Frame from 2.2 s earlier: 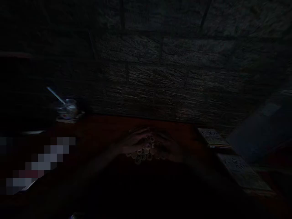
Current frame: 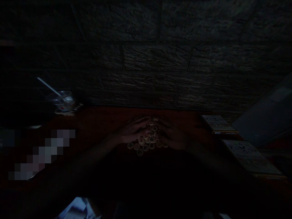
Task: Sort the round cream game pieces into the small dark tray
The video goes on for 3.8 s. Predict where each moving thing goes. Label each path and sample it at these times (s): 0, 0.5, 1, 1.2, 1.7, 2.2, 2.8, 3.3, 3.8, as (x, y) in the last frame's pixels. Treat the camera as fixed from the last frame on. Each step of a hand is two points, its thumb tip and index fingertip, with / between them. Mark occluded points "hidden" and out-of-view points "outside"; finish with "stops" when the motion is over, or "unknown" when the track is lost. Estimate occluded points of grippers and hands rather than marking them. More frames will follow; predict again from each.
pile of round cream game pieces: (148, 138) (148, 137) (143, 135) (148, 142) (160, 140) stops
right hand: (156, 136)/(152, 122) (159, 134)/(156, 118) (156, 147)/(151, 128) (162, 133)/(155, 121) (172, 123)/(168, 122) (170, 125)/(166, 123) (170, 127)/(166, 127) (169, 127)/(167, 130) (169, 126)/(168, 130)

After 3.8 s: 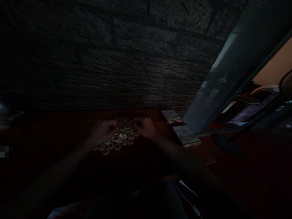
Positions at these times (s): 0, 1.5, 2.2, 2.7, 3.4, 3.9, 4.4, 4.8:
printed cardboard box lid: (186, 135) hidden (157, 135) (156, 136) (155, 140) (150, 130) (131, 128) (129, 129)
left hand: (120, 125)/(113, 132) (121, 128)/(121, 132) (136, 139)/(134, 139) (149, 148)/(148, 134) (144, 153)/(145, 139) (129, 119)/(138, 123) (114, 115)/(134, 118) (113, 113)/(133, 118)

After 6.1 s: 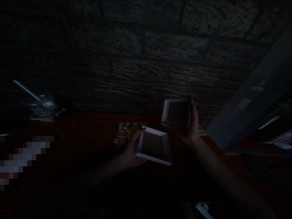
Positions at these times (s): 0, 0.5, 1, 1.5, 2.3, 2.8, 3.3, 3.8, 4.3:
printed cardboard box lid: (177, 112) (207, 131) (213, 154) (212, 150) stops
small dark tray with white rim: (154, 146) (166, 168) (166, 176) stops
pile of round cream game pieces: (128, 131) (128, 131) (128, 131) (128, 131) (139, 136) (141, 134) stops
left hand: (147, 129)/(159, 135) (160, 153)/(165, 145) (158, 154)/(162, 154) (142, 139)/(145, 130) (141, 149)/(140, 131) (146, 144)/(145, 128) (137, 129)/(137, 122) (141, 144)/(141, 126) (141, 145)/(144, 128)
right hand: (193, 106)/(173, 104) (217, 130)/(203, 118) (218, 172)/(200, 141) (171, 147)/(166, 132) (145, 150)/(139, 131) (147, 144)/(144, 127) (144, 141)/(141, 127) (147, 149)/(144, 127) (147, 145)/(144, 128)

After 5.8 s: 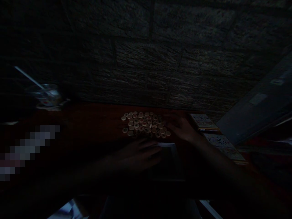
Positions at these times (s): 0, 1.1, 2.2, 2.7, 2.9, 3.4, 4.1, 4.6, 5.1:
small dark tray with white rim: (167, 162) (158, 160) stops
round cream game piece: hidden hidden hidden hidden hidden hidden (144, 116) (148, 111) (155, 126)
left hand: (151, 168)/(161, 160) (144, 117)/(145, 119) (133, 112)/(135, 114) (134, 116)/(136, 117) (139, 119)/(142, 117) (142, 122)/(143, 122) (145, 116)/(144, 115) (151, 112)/(149, 107) (154, 125)/(156, 122)
right hand: (165, 123)/(163, 117) (170, 121)/(165, 118) (167, 126)/(162, 125) (168, 126)/(162, 125) (167, 126)/(162, 125) (166, 127)/(161, 126) (168, 124)/(164, 122) (165, 113)/(161, 113) (158, 128)/(155, 125)

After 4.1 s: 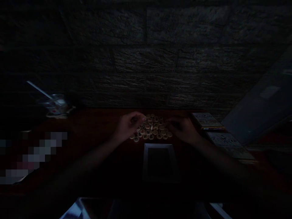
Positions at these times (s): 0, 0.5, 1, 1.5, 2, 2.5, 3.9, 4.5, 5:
round cream game piece: (144, 118) (147, 113) (155, 128) (154, 129) (155, 131) (155, 129) (155, 128) (155, 129) (155, 130)
left hand: (145, 118)/(145, 118) (150, 114)/(149, 109) (153, 127)/(155, 124) (155, 132)/(156, 129) (156, 131)/(157, 132) (157, 132)/(158, 127) (155, 129)/(155, 124) (157, 129)/(157, 127) (156, 129)/(157, 127)
right hand: (169, 124)/(165, 123) (165, 114)/(161, 114) (158, 130)/(155, 126) (156, 130)/(154, 129) (156, 130)/(154, 131) (155, 133)/(153, 125) (155, 132)/(155, 126) (157, 136)/(153, 127) (156, 135)/(153, 127)

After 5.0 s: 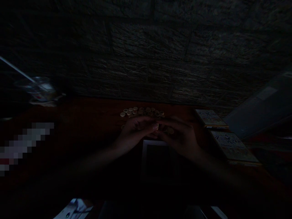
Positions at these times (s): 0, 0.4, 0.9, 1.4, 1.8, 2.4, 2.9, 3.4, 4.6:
left hand: (159, 126)/(160, 123) (159, 127)/(160, 124) (159, 127)/(161, 125) (159, 129)/(161, 125) stops

